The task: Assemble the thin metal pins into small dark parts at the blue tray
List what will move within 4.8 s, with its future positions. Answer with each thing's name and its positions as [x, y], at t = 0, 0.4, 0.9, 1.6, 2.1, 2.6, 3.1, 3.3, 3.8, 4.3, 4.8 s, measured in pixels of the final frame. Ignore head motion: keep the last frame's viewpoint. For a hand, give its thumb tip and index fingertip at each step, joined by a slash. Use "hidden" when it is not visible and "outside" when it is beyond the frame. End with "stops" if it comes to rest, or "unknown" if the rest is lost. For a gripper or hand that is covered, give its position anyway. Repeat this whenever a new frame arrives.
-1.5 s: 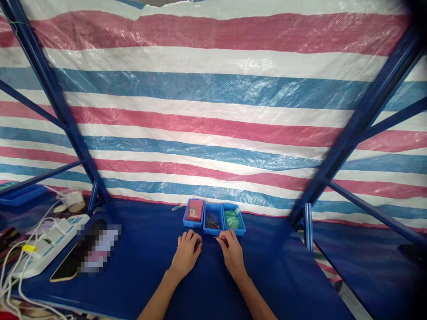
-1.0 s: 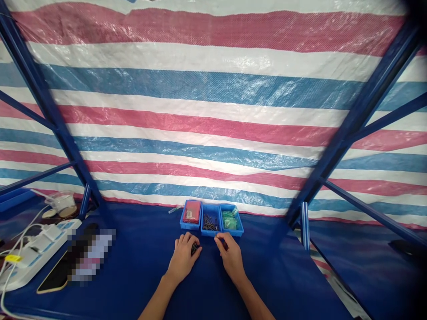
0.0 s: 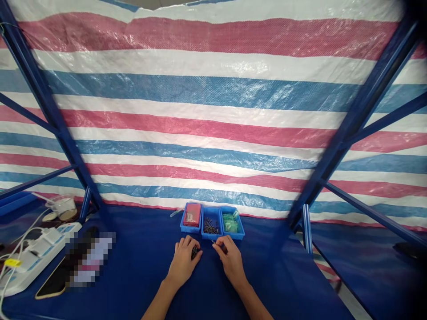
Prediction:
right hand: [215, 243]/[217, 248] [215, 243]/[216, 249] [216, 242]/[214, 248] [217, 242]/[212, 243] [216, 244]/[212, 248] [216, 245]/[209, 242] [219, 243]/[211, 236] [216, 244]/[212, 241] [216, 245]/[213, 249] [216, 244]/[211, 245] [216, 244]/[213, 250]

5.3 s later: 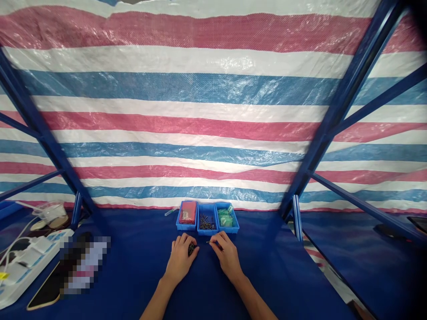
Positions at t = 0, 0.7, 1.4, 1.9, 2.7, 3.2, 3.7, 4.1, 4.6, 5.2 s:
thin metal pin: [208, 243] [211, 238] [209, 240] [207, 239] [210, 228] [207, 235] [204, 242] [201, 248] [206, 242] [210, 233]
right hand: [212, 240]/[210, 244] [213, 239]/[209, 241] [213, 239]/[208, 241] [213, 239]/[207, 241] [213, 229]/[209, 227] [203, 248]/[201, 249] [201, 251]/[201, 251] [205, 245]/[203, 248] [210, 239]/[212, 242] [212, 235]/[209, 235]

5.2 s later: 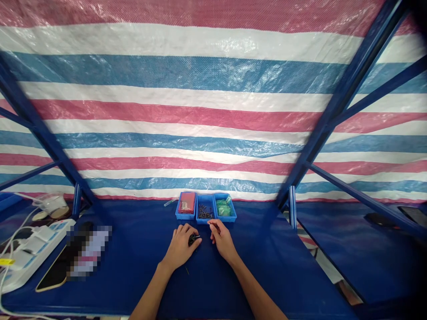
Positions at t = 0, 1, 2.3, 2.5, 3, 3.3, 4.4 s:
left hand: [200, 238]/[199, 236] [200, 243]/[205, 229] [197, 242]/[201, 241] stops

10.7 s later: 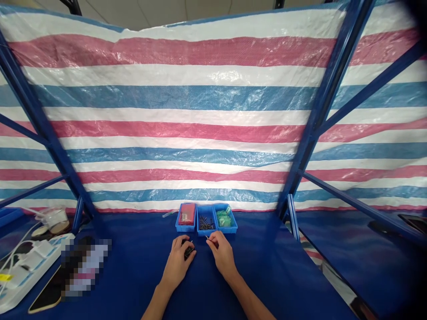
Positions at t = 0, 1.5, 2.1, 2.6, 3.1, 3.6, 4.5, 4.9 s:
thin metal pin: [207, 238] [204, 239] [206, 237] [205, 240] [206, 237] [205, 238] [199, 253] [198, 249]
right hand: [210, 238]/[210, 242] [207, 240]/[203, 241] [207, 237]/[203, 238] [208, 239]/[206, 246] [209, 238]/[203, 238] [207, 239]/[202, 238] [205, 248]/[202, 248] [204, 251]/[203, 251]

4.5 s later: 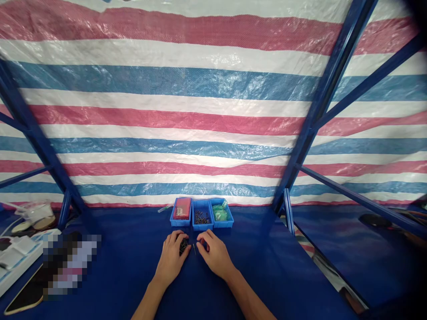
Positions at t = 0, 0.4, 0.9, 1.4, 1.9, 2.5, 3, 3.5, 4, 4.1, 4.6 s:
thin metal pin: [195, 248] [194, 244] [195, 239] [202, 231] [205, 228] [205, 232] stops
right hand: [201, 243]/[198, 242] [200, 245]/[199, 245] [205, 236]/[199, 240] [207, 231]/[201, 228] [208, 229]/[204, 231] [209, 229]/[204, 233] [205, 230]/[203, 232] [207, 231]/[199, 230] [206, 231]/[200, 231] [207, 230]/[200, 230] [205, 231]/[204, 231]

